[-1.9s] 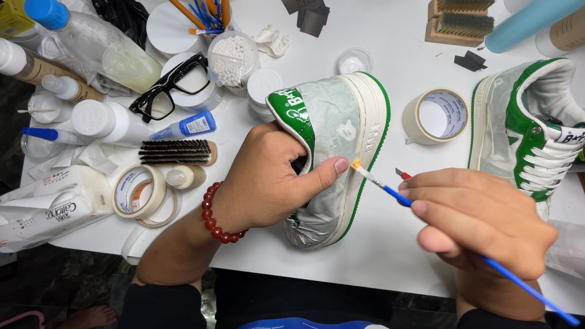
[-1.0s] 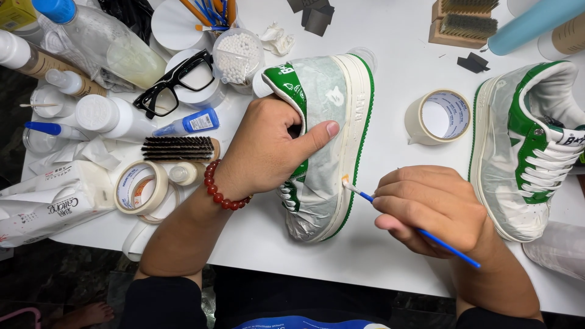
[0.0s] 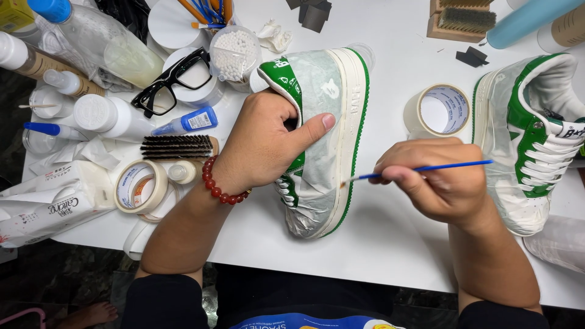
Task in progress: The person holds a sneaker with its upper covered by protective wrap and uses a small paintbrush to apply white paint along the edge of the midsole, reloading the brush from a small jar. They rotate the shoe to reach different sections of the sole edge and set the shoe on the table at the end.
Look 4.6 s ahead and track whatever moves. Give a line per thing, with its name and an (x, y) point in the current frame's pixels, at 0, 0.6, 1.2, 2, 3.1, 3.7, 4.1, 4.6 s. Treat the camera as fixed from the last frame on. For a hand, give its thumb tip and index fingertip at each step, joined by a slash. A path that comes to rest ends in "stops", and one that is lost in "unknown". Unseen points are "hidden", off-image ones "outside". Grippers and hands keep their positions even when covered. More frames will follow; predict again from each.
green and white sneaker masked with tape: (320, 142) (321, 138) (322, 140) (317, 140) (330, 172) (342, 185) (341, 190) (341, 191)
blue-handled paintbrush: (416, 170) (420, 206) (433, 187) (446, 148) (470, 218) (490, 175) (495, 176) (500, 241)
left hand: (331, 120)/(318, 131) (332, 119)/(317, 133) (332, 121)/(316, 138) (319, 113)/(327, 122) (324, 123)/(346, 136) (342, 172)/(344, 182) (341, 173)/(338, 189) (339, 175)/(338, 189)
right hand: (379, 175)/(382, 179) (382, 189)/(388, 189) (406, 168)/(403, 173) (445, 145)/(427, 120) (451, 231)/(425, 197) (530, 186)/(470, 169) (531, 186)/(470, 169) (499, 298)/(467, 228)

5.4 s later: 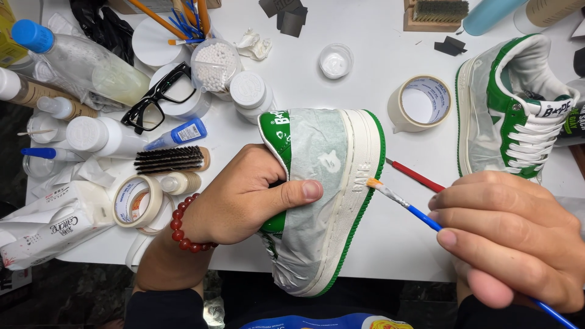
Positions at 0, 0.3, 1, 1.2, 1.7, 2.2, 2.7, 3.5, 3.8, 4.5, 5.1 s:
green and white sneaker masked with tape: (322, 198) (320, 198) (321, 197) (322, 197) (321, 196) (319, 196) (315, 187) (314, 184) (315, 189) (324, 200) (327, 202)
blue-handled paintbrush: (471, 253) (464, 253) (452, 262) (442, 257) (444, 257) (441, 262) (399, 265) (462, 234) (466, 240) (484, 226) (484, 199)
left hand: (315, 188)/(327, 191) (314, 188)/(324, 195) (313, 189)/(325, 194) (314, 189)/(326, 191) (314, 188)/(326, 190) (314, 184)/(330, 184) (305, 162)/(325, 164) (303, 157)/(325, 160) (304, 162)/(328, 161) (319, 197)/(327, 195) (326, 202)/(333, 197)
right hand: (475, 288)/(441, 223) (462, 300)/(432, 229) outside/(449, 258) (450, 315)/(433, 247) (449, 313)/(434, 247) outside/(422, 254) (377, 299)/(386, 239) (419, 234)/(408, 199) (469, 280)/(433, 219) (548, 252)/(474, 210) (486, 202)/(442, 180)

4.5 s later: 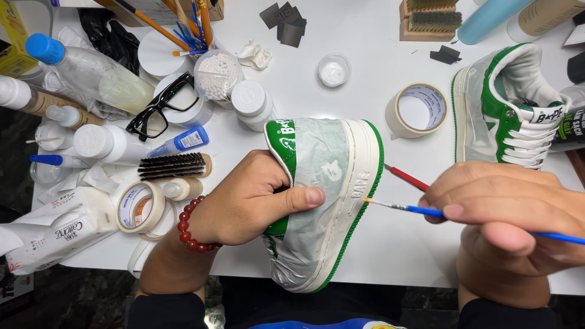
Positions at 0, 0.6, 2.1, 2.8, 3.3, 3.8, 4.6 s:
blue-handled paintbrush: (475, 220) (475, 194) (438, 248) (426, 256) (467, 214) (430, 246) (456, 238)
left hand: (318, 197)/(326, 196) (324, 202)/(331, 199) (331, 215)/(323, 207) (333, 216)/(327, 206) (334, 219)/(319, 214) (336, 219)/(330, 207) (329, 214)/(324, 206)
right hand: (535, 241)/(467, 207) (475, 195)/(435, 178) (460, 306)/(433, 240) (446, 302)/(424, 239) (533, 241)/(487, 185) (455, 298)/(445, 233) (453, 265)/(419, 219)

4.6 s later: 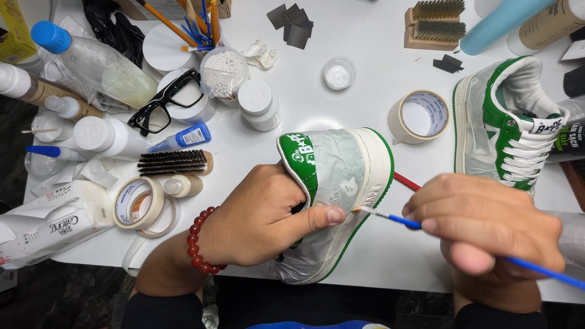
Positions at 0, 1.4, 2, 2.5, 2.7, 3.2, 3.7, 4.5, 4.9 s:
green and white sneaker masked with tape: (334, 199) (326, 195) (324, 195) (319, 190) (316, 189) (310, 185) (307, 188) (322, 157) (323, 128)
blue-handled paintbrush: (466, 244) (418, 263) (401, 254) (423, 261) (406, 277) (412, 304) (456, 272) (543, 225) outside
left hand: (337, 216)/(330, 209) (326, 166)/(335, 180) (322, 160)/(334, 178) (312, 148)/(334, 159) (304, 136)/(328, 152) (294, 119)/(317, 142) (289, 123)/(314, 146) (268, 183)/(296, 166) (243, 144)/(246, 100)
right hand: (466, 270)/(427, 224) (421, 307)/(399, 242) (409, 298)/(397, 234) (451, 328)/(409, 252) (411, 328)/(385, 259) outside/(384, 282) (426, 271)/(406, 227) outside/(581, 223) outside

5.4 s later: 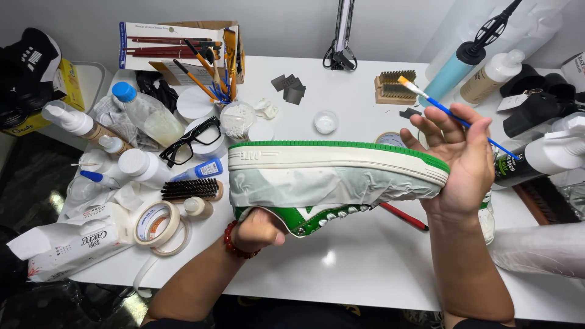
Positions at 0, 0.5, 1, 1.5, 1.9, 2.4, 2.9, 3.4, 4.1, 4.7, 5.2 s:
green and white sneaker masked with tape: (334, 183) (315, 203) (312, 217) (305, 209) (305, 213) (305, 212) (304, 209) (305, 209) (315, 219) (316, 223) (315, 226)
blue-handled paintbrush: (457, 119) (470, 129) (378, 97) (347, 104) (350, 116) (348, 120) (346, 127) (352, 130) (424, 200) (417, 218) (429, 229)
small clear cup of white paint: (325, 122) (325, 122) (325, 122) (323, 126) (326, 130) (332, 143) (335, 151) (340, 146) stops
left hand: (292, 237)/(296, 197) (301, 261)/(327, 228) (310, 268)/(334, 246) (309, 257)/(330, 236) (311, 260)/(331, 244) (311, 256)/(329, 240) (314, 251)/(330, 235) (314, 249)/(329, 231) (318, 266)/(336, 248) (321, 272)/(340, 256) (322, 281)/(340, 262)
right hand: (496, 123)/(460, 105) (466, 134)/(465, 117) (365, 96)/(365, 99) (338, 106)/(340, 112) (342, 116)/(342, 118) (338, 119)/(340, 124) (334, 128)/(337, 133) (341, 130)/(344, 135) (416, 197)/(405, 197) (413, 211)/(403, 208) (427, 221)/(416, 217)

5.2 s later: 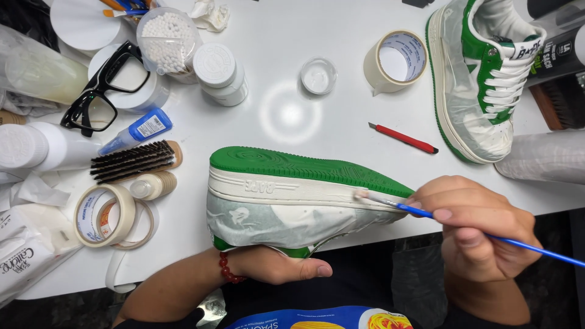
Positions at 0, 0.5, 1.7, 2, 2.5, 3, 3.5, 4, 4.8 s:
blue-handled paintbrush: (468, 228) (488, 242) (488, 242) (493, 242) (491, 240) (494, 244) (485, 246) (485, 250) (496, 246)
left hand: (324, 273)/(338, 232) (319, 279)/(337, 222) (311, 280)/(328, 219) (305, 279)/(322, 219) (301, 278)/(320, 218) (297, 282)/(315, 220) (300, 292)/(319, 227) (298, 295)/(317, 228) (292, 292)/(311, 224)
right hand: (466, 219)/(445, 206) (485, 237)/(460, 219) (479, 234)/(459, 221) (491, 234)/(468, 218) (489, 232)/(468, 217) (488, 243)/(468, 226) (473, 239)/(458, 227) (479, 250)/(465, 234) (507, 245)/(487, 232)

